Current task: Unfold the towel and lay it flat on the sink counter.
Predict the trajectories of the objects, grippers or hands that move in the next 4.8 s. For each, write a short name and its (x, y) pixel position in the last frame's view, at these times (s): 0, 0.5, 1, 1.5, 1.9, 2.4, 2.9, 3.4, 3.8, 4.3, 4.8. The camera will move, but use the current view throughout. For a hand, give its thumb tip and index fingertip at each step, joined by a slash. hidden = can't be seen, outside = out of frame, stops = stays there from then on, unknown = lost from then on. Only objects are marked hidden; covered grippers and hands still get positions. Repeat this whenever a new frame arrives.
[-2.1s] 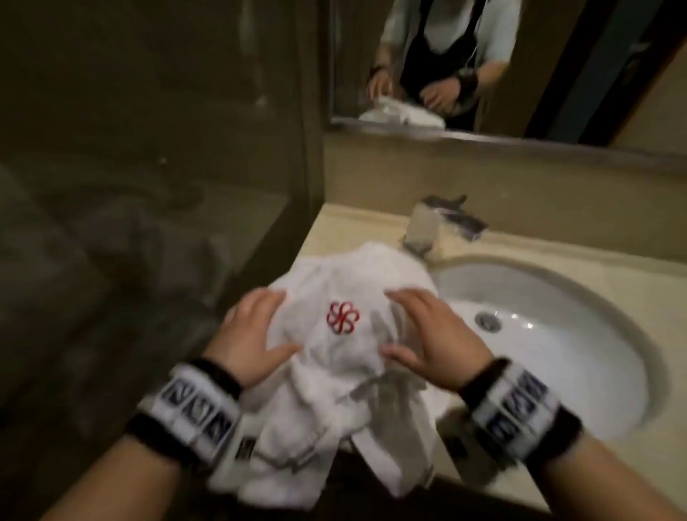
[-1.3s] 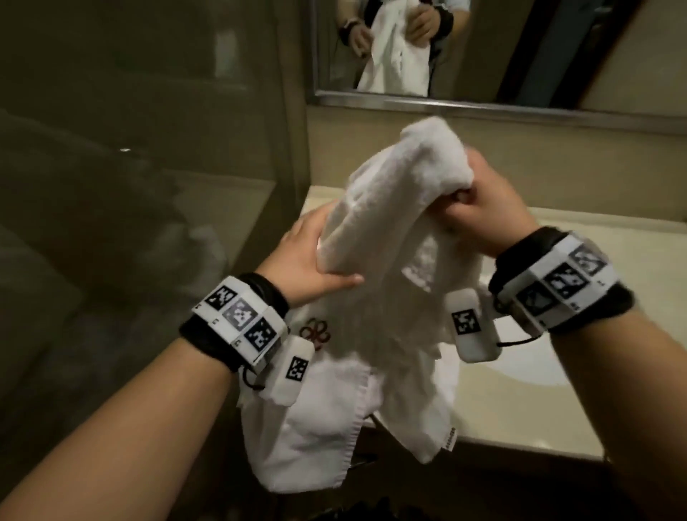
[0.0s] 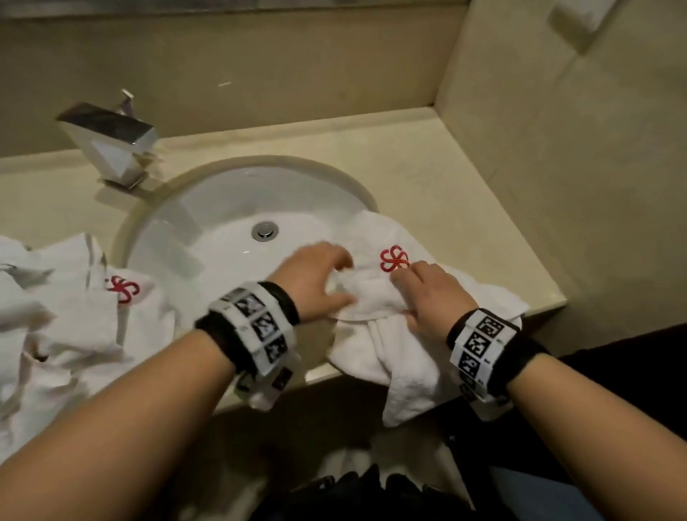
white towel with red flower logo: (403, 317) (423, 308) (374, 281) (386, 254) (387, 170) (364, 221) (366, 231) (376, 224) (393, 222) (400, 246) (412, 257)
left hand: (356, 293)/(349, 258) (340, 213)/(353, 209) (352, 62)/(362, 59) (231, 129)/(239, 126) (213, 11)/(214, 14) (262, 146)/(248, 141) (259, 178)/(258, 182) (259, 147)/(243, 146) (385, 288)/(384, 284) (380, 354)/(388, 347) (331, 321)/(349, 315)
right hand: (410, 310)/(395, 280) (457, 225)/(460, 223) (384, 181)/(406, 144) (562, 84)/(543, 83) outside (407, 161)/(408, 160) (418, 162)/(423, 165) (431, 160)/(434, 163) (468, 241)/(469, 242) (498, 330)/(505, 310) (535, 272)/(520, 280)

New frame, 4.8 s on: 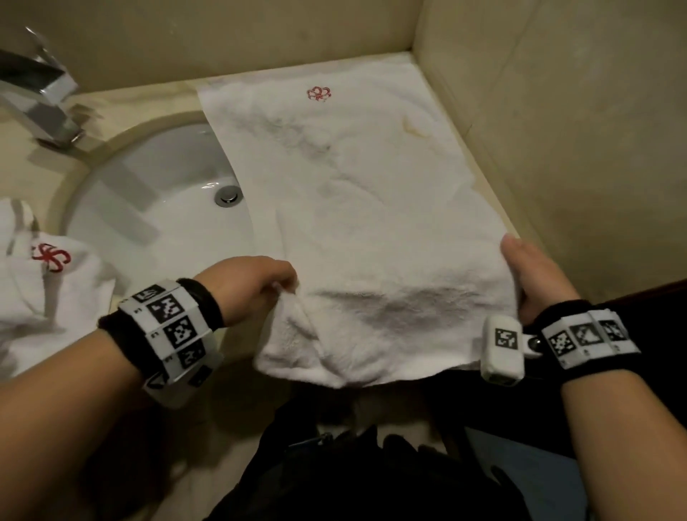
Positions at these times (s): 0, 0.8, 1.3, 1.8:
white towel with red flower logo: (365, 220) (357, 219) (342, 223) (338, 201)
left hand: (274, 289)/(296, 283) (245, 341)/(248, 332) (228, 279)/(228, 276) (222, 144)/(216, 150)
right hand: (498, 235)/(485, 244) (526, 267)/(531, 265) (454, 216)/(454, 212) (421, 125)/(424, 121)

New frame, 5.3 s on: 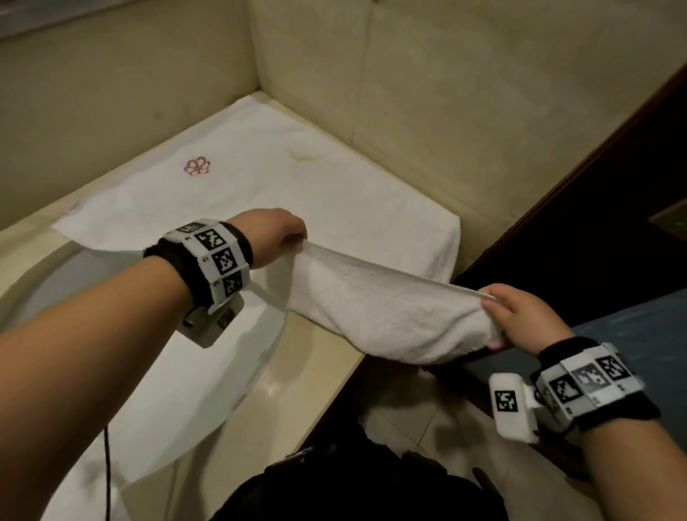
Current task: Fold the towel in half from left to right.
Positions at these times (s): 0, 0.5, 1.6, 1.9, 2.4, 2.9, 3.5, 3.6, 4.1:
white towel with red flower logo: (317, 231) (321, 215) (301, 200) (293, 192) (293, 190) (296, 193) (295, 193) (298, 192) (303, 195)
left hand: (301, 239)/(303, 234) (305, 192)/(311, 189) (130, 125)/(118, 110) (203, 153)/(191, 157) (209, 143)/(206, 152) (202, 145)/(200, 158) (201, 138)/(189, 145) (209, 150)/(194, 154) (226, 167)/(215, 168)
right hand: (481, 299)/(471, 305) (432, 215)/(429, 204) (294, 125)/(305, 135) (285, 130)/(293, 126) (288, 117)/(294, 121) (290, 120)/(295, 123) (278, 112)/(289, 119) (291, 130)/(301, 131) (336, 152)/(325, 155)

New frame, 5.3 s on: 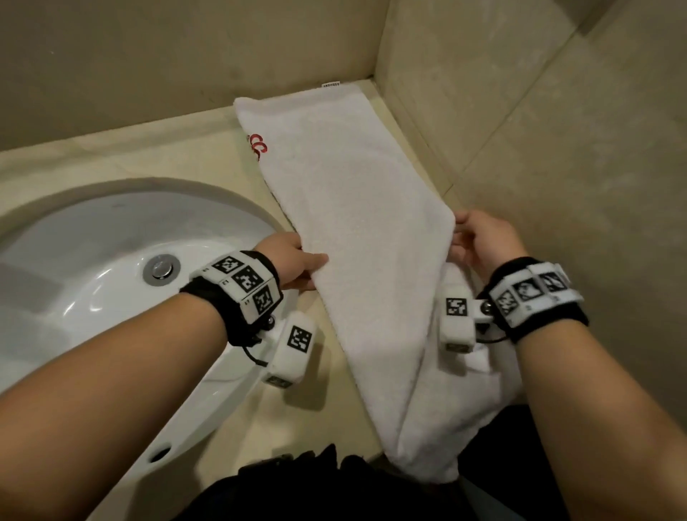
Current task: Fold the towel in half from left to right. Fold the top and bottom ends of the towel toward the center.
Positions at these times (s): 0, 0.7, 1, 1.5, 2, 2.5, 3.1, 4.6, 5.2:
white towel with red flower logo: (376, 269) (365, 288) (359, 300) (360, 313) (372, 318) (359, 335) (370, 339) (337, 256) (334, 248)
left hand: (327, 255)/(321, 255) (311, 290)/(304, 289) (320, 341)/(306, 345) (328, 370)/(313, 375) (322, 387)/(314, 389) (292, 395)/(294, 418) (344, 497)/(327, 466) (252, 182)/(245, 152) (261, 184)/(264, 168)
right hand: (455, 228)/(439, 225) (448, 284)/(431, 268) (429, 297)/(431, 294) (428, 322)/(441, 334) (477, 350)/(488, 371) (473, 409)/(476, 409) (463, 415)/(468, 413) (352, 163)/(349, 154) (346, 169)/(352, 167)

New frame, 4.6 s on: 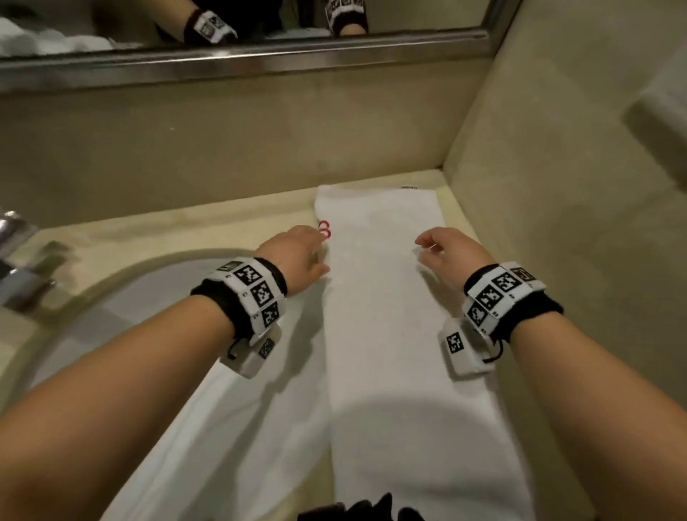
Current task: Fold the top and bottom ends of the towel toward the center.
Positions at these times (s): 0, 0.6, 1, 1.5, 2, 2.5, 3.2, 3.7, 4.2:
white towel with red flower logo: (397, 344) (395, 335) (401, 346) (393, 285) (387, 262) (394, 288) (426, 373) (427, 382) (416, 383)
left hand: (326, 265)/(322, 234) (332, 266)/(336, 248) (319, 249)/(325, 243) (322, 186)/(309, 173) (316, 174)/(307, 155) (311, 191)/(298, 181) outside/(425, 520) outside outside/(376, 496)
right hand: (420, 253)/(417, 243) (413, 256)/(418, 254) (440, 242)/(444, 235) (424, 175)/(431, 166) (421, 161)/(427, 145) (440, 178)/(447, 170) (472, 498)/(465, 497) outside/(487, 519) (504, 503)/(501, 481)

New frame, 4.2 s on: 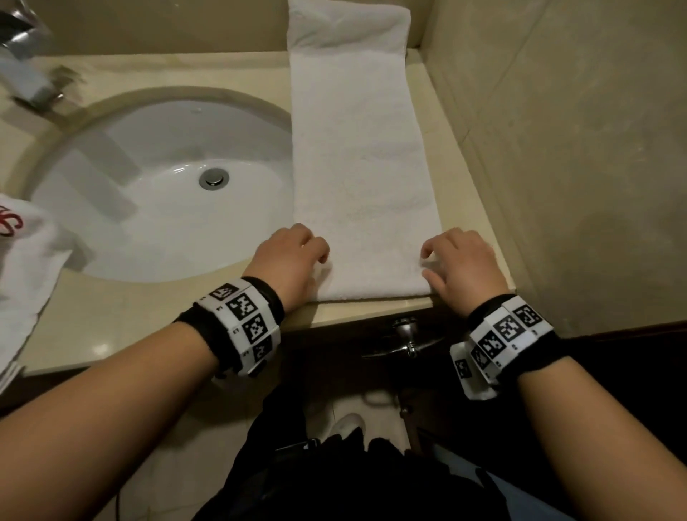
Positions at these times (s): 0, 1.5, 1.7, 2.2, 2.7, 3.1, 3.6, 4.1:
white towel with red flower logo: (360, 161) (364, 172) (363, 164) (361, 150) (358, 130) (360, 134) (366, 164) (369, 191)
left hand: (320, 265)/(322, 254) (320, 253)/(316, 246) (322, 243)/(317, 230) (331, 216)/(327, 211) (339, 199)/(338, 195) (340, 198)/(336, 184) (348, 240)/(344, 211) (355, 249)/(347, 216)
right hand: (423, 270)/(423, 257) (401, 261)/(401, 239) (396, 264)/(390, 250) (385, 249)/(388, 222) (375, 210)/(379, 187) (363, 187)/(374, 193) (375, 221)/(380, 218) (369, 235)/(377, 224)

